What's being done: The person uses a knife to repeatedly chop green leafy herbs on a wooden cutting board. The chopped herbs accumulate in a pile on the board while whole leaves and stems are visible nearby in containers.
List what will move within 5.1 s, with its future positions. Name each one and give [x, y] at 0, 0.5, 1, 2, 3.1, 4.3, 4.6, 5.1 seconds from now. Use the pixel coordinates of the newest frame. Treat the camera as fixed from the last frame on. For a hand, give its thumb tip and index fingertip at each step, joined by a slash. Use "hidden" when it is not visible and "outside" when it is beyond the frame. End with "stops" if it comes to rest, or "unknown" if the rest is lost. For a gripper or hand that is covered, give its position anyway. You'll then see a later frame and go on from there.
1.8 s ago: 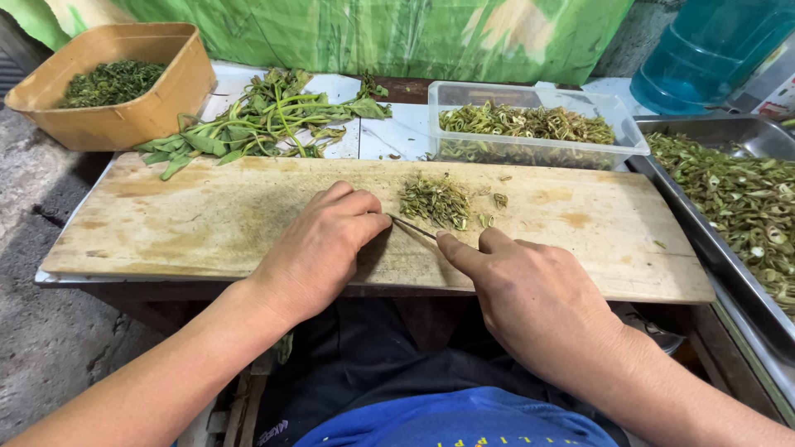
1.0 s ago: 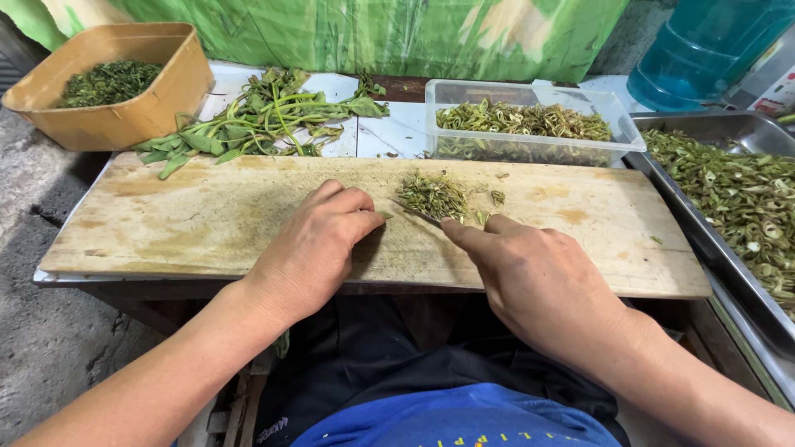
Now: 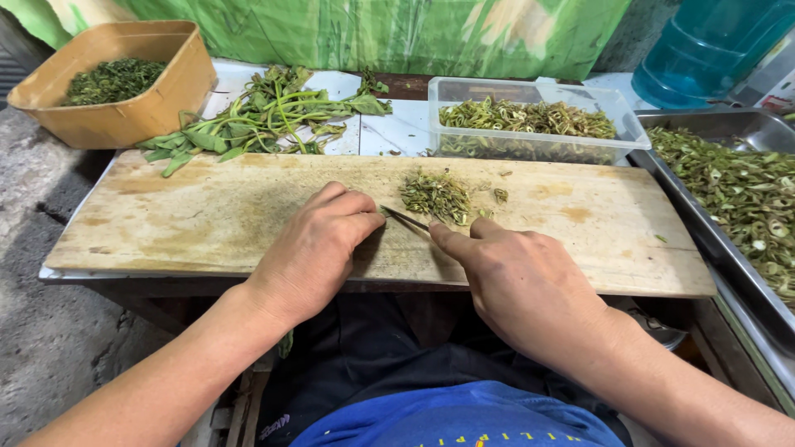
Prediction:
left hand: [350, 245]/[380, 222] [344, 244]/[381, 221] [348, 240]/[379, 226] [349, 237]/[376, 224] [349, 235]/[372, 229] [357, 229]/[374, 229] [354, 233]/[378, 224] [344, 233]/[375, 220]
right hand: [473, 262]/[438, 234] [484, 272]/[437, 231] [480, 279]/[431, 232] [484, 278]/[436, 237] [482, 279]/[433, 233] [483, 276]/[433, 232] [468, 267]/[428, 226] [474, 261]/[440, 225]

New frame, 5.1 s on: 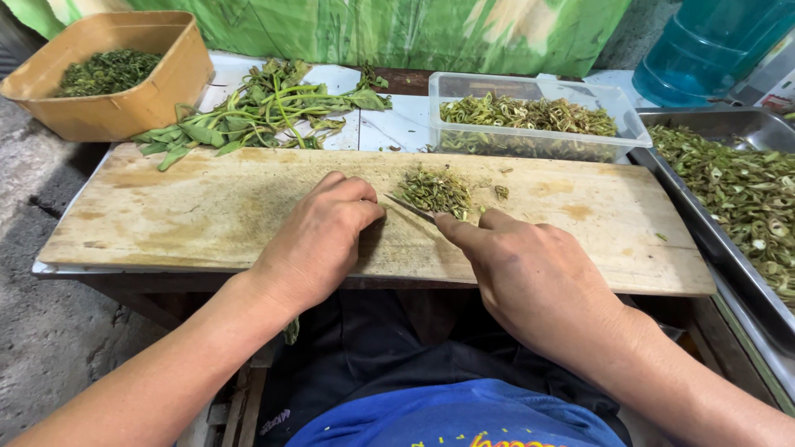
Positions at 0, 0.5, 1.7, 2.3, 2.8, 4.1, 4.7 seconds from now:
small kitchen knife: [417, 211] [413, 222] [401, 220] [430, 214] [419, 218] [416, 220] [411, 215]
right hand: [480, 257]/[445, 220] [486, 275]/[434, 229] [467, 267]/[419, 221] [485, 256]/[450, 217] [491, 272]/[439, 226] [488, 273]/[440, 227] [471, 254]/[434, 222]

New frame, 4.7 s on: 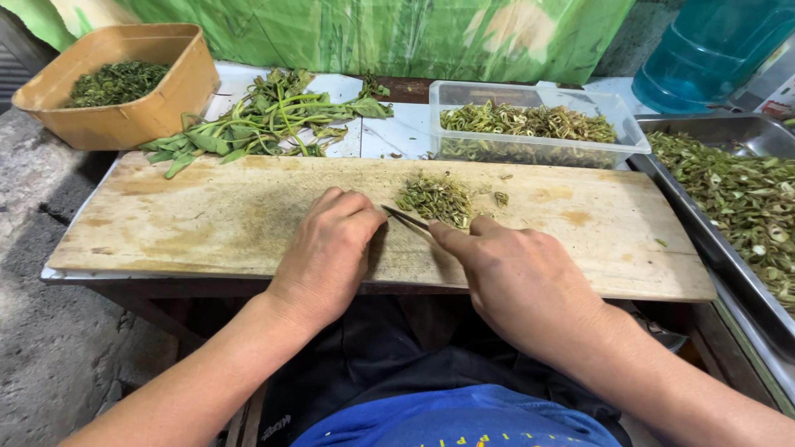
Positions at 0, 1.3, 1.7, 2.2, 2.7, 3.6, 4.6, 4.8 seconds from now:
right hand: [472, 260]/[435, 228] [481, 260]/[446, 229] [480, 266]/[440, 231] [480, 261]/[442, 228] [485, 268]/[442, 233] [480, 259]/[446, 225] [463, 256]/[429, 232] [470, 254]/[442, 233]

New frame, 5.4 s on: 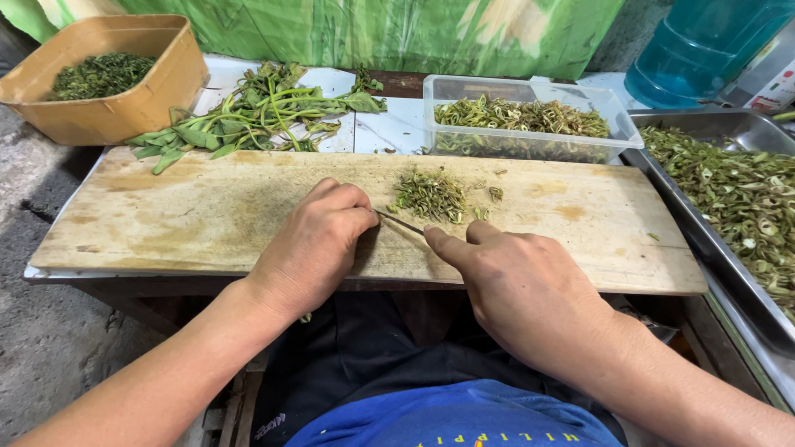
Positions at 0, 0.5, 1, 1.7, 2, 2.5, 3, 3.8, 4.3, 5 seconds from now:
small kitchen knife: [406, 225] [430, 215] [420, 219] [420, 223] [417, 223] [415, 228] [423, 216] [403, 221] [423, 228] [412, 228]
leafy green herb sprig: [306, 317] [295, 314] [290, 284] [281, 241] stops
left hand: [355, 231]/[370, 228] [340, 228]/[378, 212] [355, 229]/[381, 219] [377, 251]/[381, 221] [387, 248]/[384, 221] [389, 250]/[385, 238] [390, 243]/[384, 217] [390, 244]/[385, 223] [392, 244]/[380, 211] [391, 245]/[382, 223]
right hand: [478, 275]/[427, 231] [476, 247]/[453, 224] [482, 262]/[443, 224] [482, 264]/[441, 227] [483, 270]/[440, 228] [483, 282]/[431, 229] [471, 253]/[437, 220] [461, 263]/[425, 230] [465, 266]/[444, 234] [469, 275]/[432, 233]

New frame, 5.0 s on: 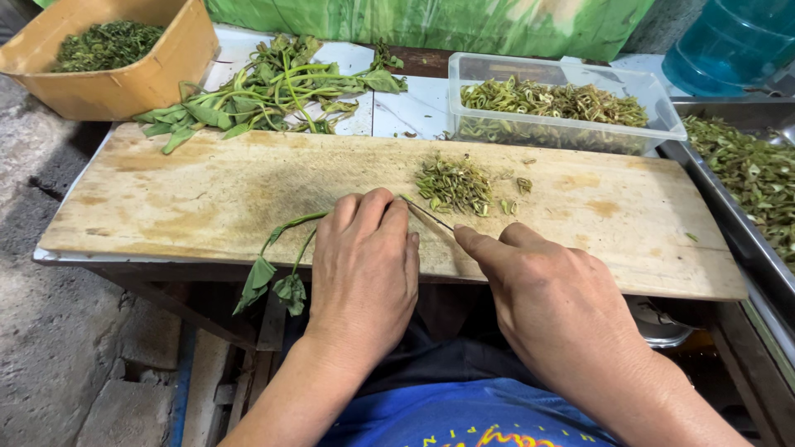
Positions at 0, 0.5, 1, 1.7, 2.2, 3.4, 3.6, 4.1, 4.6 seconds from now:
small kitchen knife: [436, 220] [441, 199] [433, 217] [432, 214] [417, 215] [443, 208] [435, 219] [423, 214] [436, 220]
leafy green herb sprig: [299, 228] [299, 228] [298, 229] [288, 230] [286, 229] [279, 230] [287, 222] stops
left hand: [412, 237]/[404, 212] [410, 237]/[404, 209] [408, 237]/[398, 203] [376, 227]/[397, 212] [384, 226]/[395, 222] [384, 222]/[398, 212] stops
right hand: [496, 273]/[458, 226] [484, 239]/[463, 211] [503, 268]/[460, 229] [497, 259]/[455, 220] [483, 268]/[439, 222] [499, 253]/[463, 220] [499, 270]/[459, 226] [491, 268]/[441, 217] [504, 274]/[457, 227]

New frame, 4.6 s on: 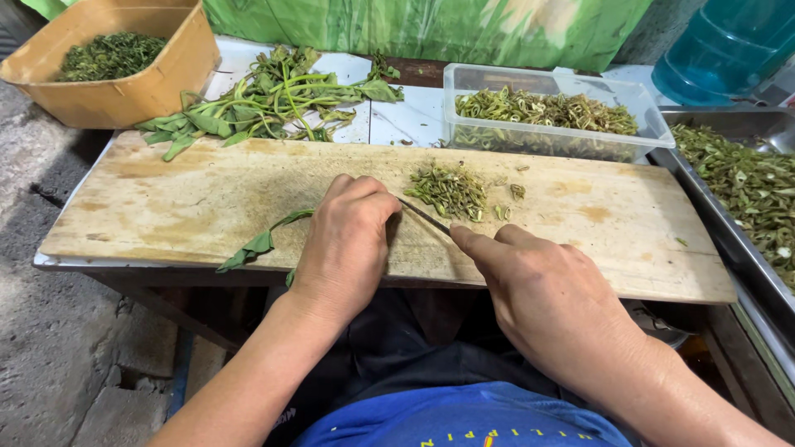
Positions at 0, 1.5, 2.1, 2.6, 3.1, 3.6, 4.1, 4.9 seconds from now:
small kitchen knife: [431, 220] [433, 209] [435, 218] [443, 213] [437, 215] [446, 206] [436, 214] [437, 215]
leafy green herb sprig: [288, 220] [273, 235] [276, 234] [277, 236] [275, 233] [277, 233] [274, 231] [278, 226]
left hand: [383, 217]/[396, 215] [377, 211]/[392, 207] [381, 207]/[401, 200] [382, 207]/[400, 204] stops
right hand: [496, 271]/[451, 227] [470, 247]/[457, 222] [491, 259]/[457, 226] [488, 249]/[466, 221] [497, 258]/[459, 219] [496, 246]/[470, 217] [498, 259]/[460, 221] [500, 262]/[460, 220]

